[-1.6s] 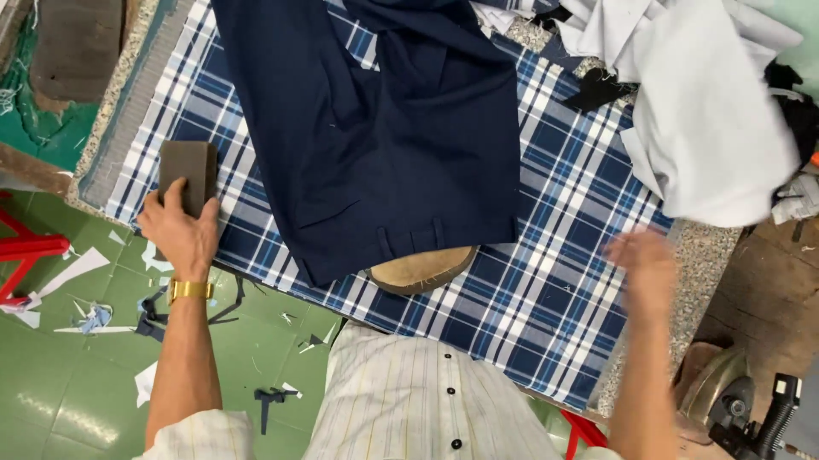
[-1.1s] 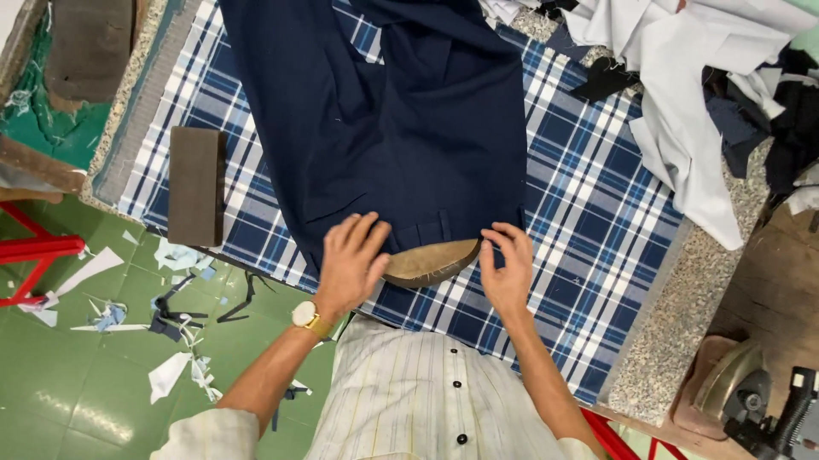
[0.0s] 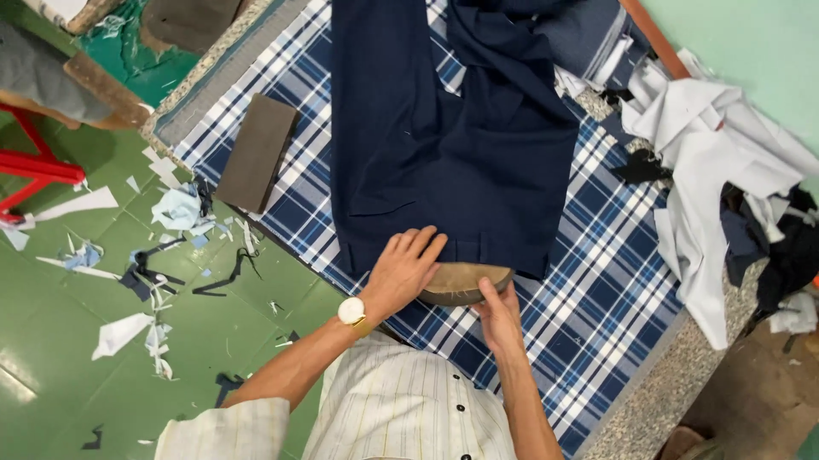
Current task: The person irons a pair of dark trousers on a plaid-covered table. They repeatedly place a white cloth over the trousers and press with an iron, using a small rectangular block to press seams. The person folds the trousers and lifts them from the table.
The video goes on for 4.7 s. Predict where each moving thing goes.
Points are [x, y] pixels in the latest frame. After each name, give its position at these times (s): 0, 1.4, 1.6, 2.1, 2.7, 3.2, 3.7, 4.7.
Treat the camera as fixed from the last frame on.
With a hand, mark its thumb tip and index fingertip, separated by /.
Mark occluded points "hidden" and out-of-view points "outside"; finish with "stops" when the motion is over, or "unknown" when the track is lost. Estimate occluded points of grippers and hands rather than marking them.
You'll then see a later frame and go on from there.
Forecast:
dark navy trousers: [448, 160] [452, 149] [453, 148] [453, 154] [460, 143] stops
white rectangular pressing cloth: [701, 243] [701, 243] [701, 243] [701, 243] [705, 254] [713, 242] [581, 310] [525, 379]
left hand: [438, 262]/[448, 236] [399, 196]/[385, 156] [435, 207]/[433, 162] [422, 211]/[417, 171] [375, 233]/[367, 211] [431, 253]/[433, 234] [468, 304]/[475, 291] [517, 388]/[526, 366]
right hand: [482, 276]/[495, 262] [502, 230]/[497, 209] [430, 212]/[443, 178] [520, 213]/[530, 194] [703, 242]/[707, 247] [723, 266]/[727, 271] [602, 332]/[613, 322] [538, 382]/[522, 365]

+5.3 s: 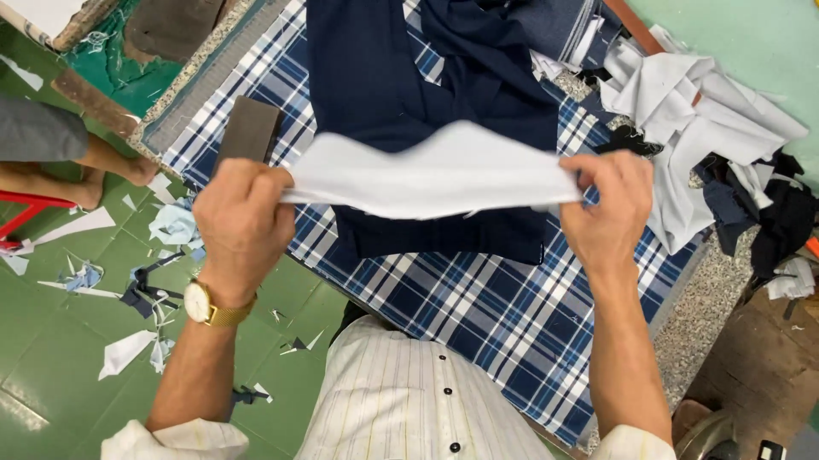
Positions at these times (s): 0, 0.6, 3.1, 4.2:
white rectangular pressing cloth: [429, 175] [412, 201] [427, 205] [427, 205]
steam iron with black handle: [717, 443] [717, 443] [681, 445] [372, 181]
left hand: [285, 182]/[292, 187] [347, 244]/[338, 226] [243, 229]/[214, 214] [267, 170]/[229, 140]
right hand: [557, 171]/[558, 168] [476, 234]/[479, 208] [696, 422]/[712, 429] [317, 195]/[333, 188]

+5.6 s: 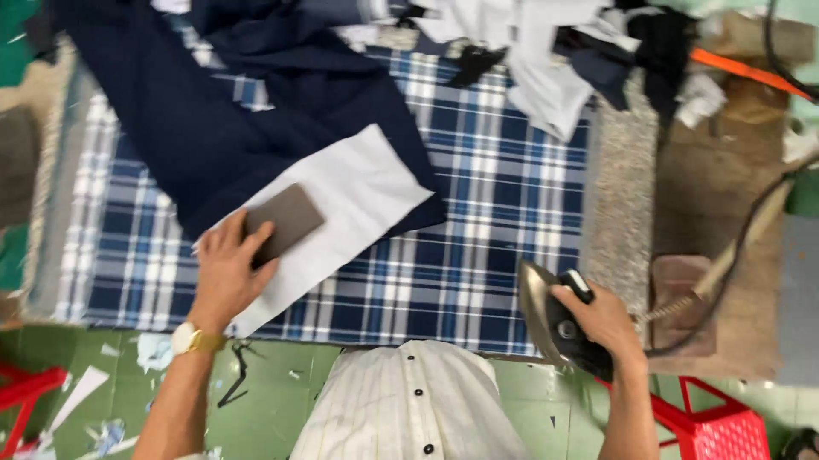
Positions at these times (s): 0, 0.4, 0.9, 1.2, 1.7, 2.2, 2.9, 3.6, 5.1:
dark navy trousers: [275, 134] [275, 134] [275, 134] [275, 134] [275, 134] [275, 134] [275, 134] [275, 134] [303, 165]
dark rectangular pressing block: [275, 226] [285, 223] [542, 199] [594, 155] [593, 146] [542, 123] [528, 111] stops
white rectangular pressing cloth: [326, 220] [326, 220] [326, 220] [326, 220] [326, 220] [326, 220] [313, 223] [304, 220] outside
white fabric scrap: [548, 83] [548, 83] [548, 83] [543, 80] outside outside outside outside hidden
steam iron with black handle: [567, 322] [710, 339] [706, 296] [701, 296] [697, 299] [694, 301] [686, 299] stops
left hand: [273, 261]/[270, 225] [289, 254]/[274, 220] [515, 229]/[537, 200] [573, 169]/[567, 145] [637, 50]/[639, 23] [572, 146]/[587, 124] [354, 265]/[336, 243] [263, 214]/[279, 195] [254, 301]/[238, 289]
right hand: [549, 285]/[569, 304] [724, 303]/[725, 338] [720, 260]/[740, 275] [713, 264]/[727, 268] [709, 264]/[715, 278] [707, 266]/[710, 285] [453, 265]/[443, 257] [336, 254]/[348, 237] [613, 157]/[600, 156]

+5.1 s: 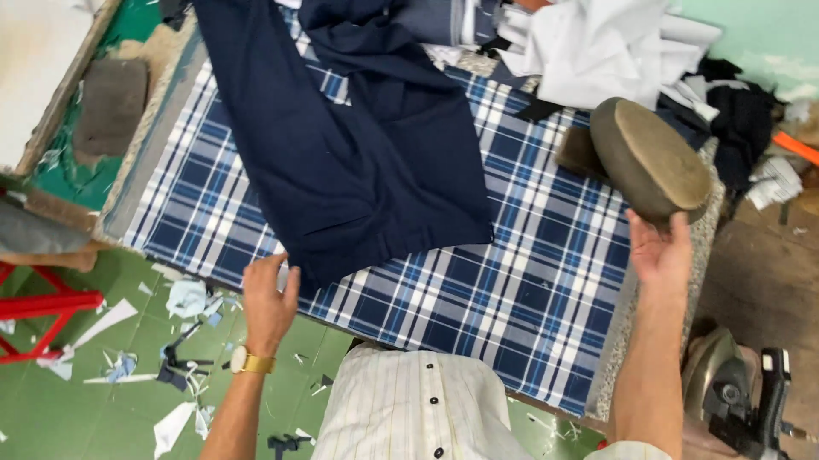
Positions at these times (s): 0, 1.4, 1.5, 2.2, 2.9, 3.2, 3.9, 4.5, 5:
dark navy trousers: [365, 160] [360, 135] [361, 137] [360, 143] [362, 144] [362, 139] [366, 136] [360, 135] [359, 152]
brown oval tailor's ham: [650, 160] [639, 134] stops
left hand: [295, 270]/[284, 255] [323, 216]/[321, 188] [326, 223]/[326, 208] [317, 207]/[316, 205] [371, 227]/[374, 224] [383, 219]/[384, 228] [385, 226]/[383, 236] [385, 203]/[386, 213] [344, 262]/[348, 249]
right hand: [673, 217]/[659, 213] [422, 217]/[412, 203] [426, 225]/[418, 215] [409, 231]/[403, 214] [388, 212]/[392, 211] [390, 218]/[393, 217] [403, 237]/[394, 218] [386, 235]/[370, 215] [421, 250]/[409, 229]

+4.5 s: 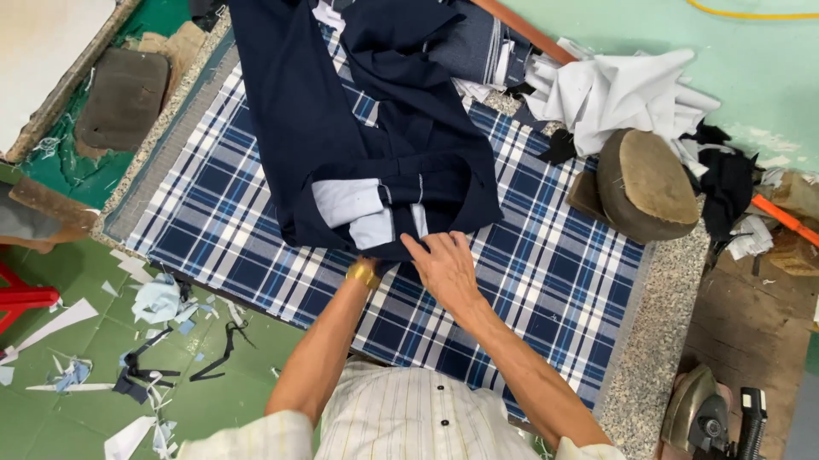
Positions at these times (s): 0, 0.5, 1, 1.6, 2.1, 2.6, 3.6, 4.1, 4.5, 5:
dark navy trousers: [381, 153] [378, 168] [376, 172] [397, 374] outside outside outside outside outside outside
left hand: [407, 224]/[407, 234] [369, 282]/[375, 269] [345, 297]/[349, 266] [295, 415]/[300, 414] outside outside outside outside outside outside
right hand: [415, 257]/[402, 238] [444, 274]/[434, 253] [449, 259]/[443, 250] outside outside outside outside outside outside outside

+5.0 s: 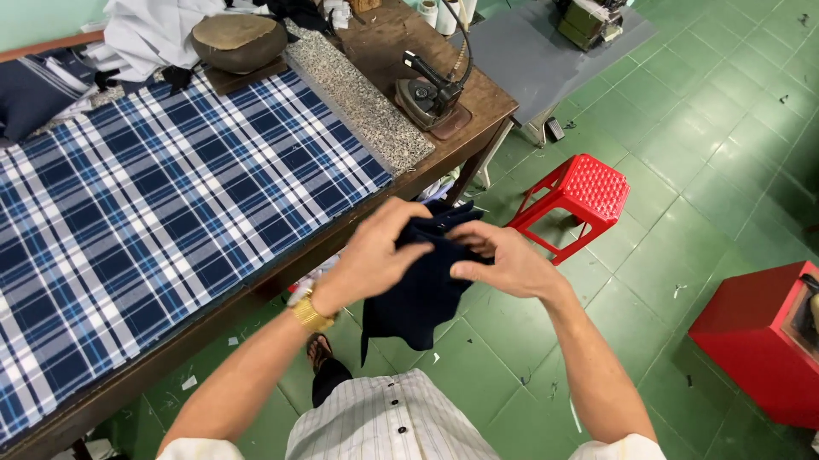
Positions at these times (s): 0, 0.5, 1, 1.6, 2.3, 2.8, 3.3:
dark navy trousers: [422, 281] [422, 239] [426, 204] [469, 163] [406, 197] [173, 363] outside
left hand: [430, 249]/[433, 218] [355, 199]/[361, 184] [348, 157]/[343, 123] [364, 93]/[370, 67] [303, 177]/[300, 148] [22, 441]/[13, 410] outside
right hand: [451, 272]/[448, 244] [508, 237]/[524, 223] [524, 189]/[543, 170] [594, 107]/[634, 81] [508, 155]/[511, 127] [260, 313]/[256, 297] [80, 168]/[103, 188]

